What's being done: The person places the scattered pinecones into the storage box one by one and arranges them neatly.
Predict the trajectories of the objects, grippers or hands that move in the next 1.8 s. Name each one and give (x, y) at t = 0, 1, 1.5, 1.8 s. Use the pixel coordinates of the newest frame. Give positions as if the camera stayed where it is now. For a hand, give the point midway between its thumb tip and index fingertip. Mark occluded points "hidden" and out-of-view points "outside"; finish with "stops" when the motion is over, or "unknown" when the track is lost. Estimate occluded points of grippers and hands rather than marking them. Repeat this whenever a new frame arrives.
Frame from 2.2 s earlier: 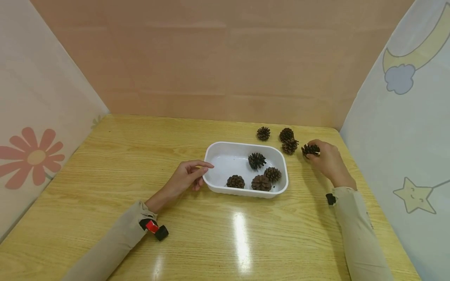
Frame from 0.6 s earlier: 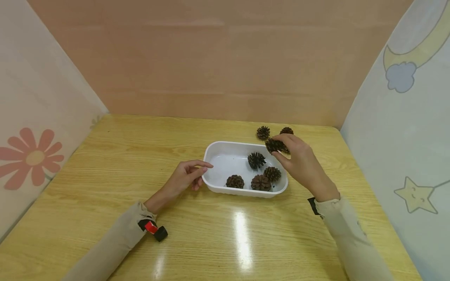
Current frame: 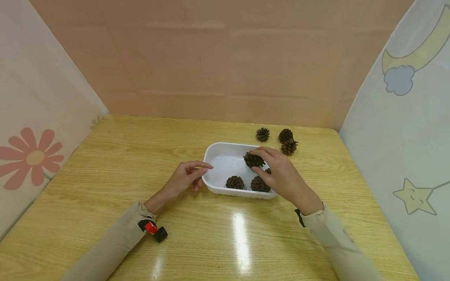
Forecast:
brown pinecone: (252, 160) (247, 172) stops
right hand: (255, 162) (249, 172) (252, 173) (262, 164)

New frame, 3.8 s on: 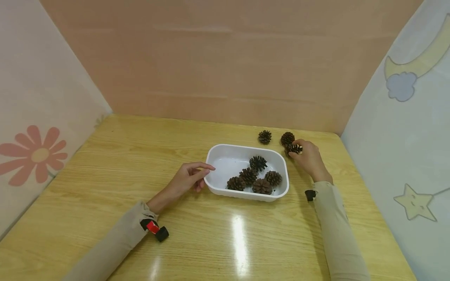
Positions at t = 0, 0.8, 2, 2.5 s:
brown pinecone: (293, 149) (295, 149) (295, 141) (289, 140)
right hand: (297, 148) (298, 149) (295, 141) (290, 139)

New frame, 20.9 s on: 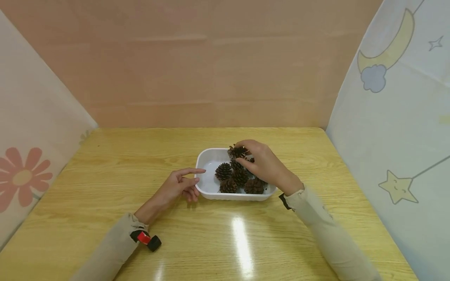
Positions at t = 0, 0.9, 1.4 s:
brown pinecone: (238, 152) (215, 178) (214, 184)
right hand: (238, 154) (215, 180) (214, 183)

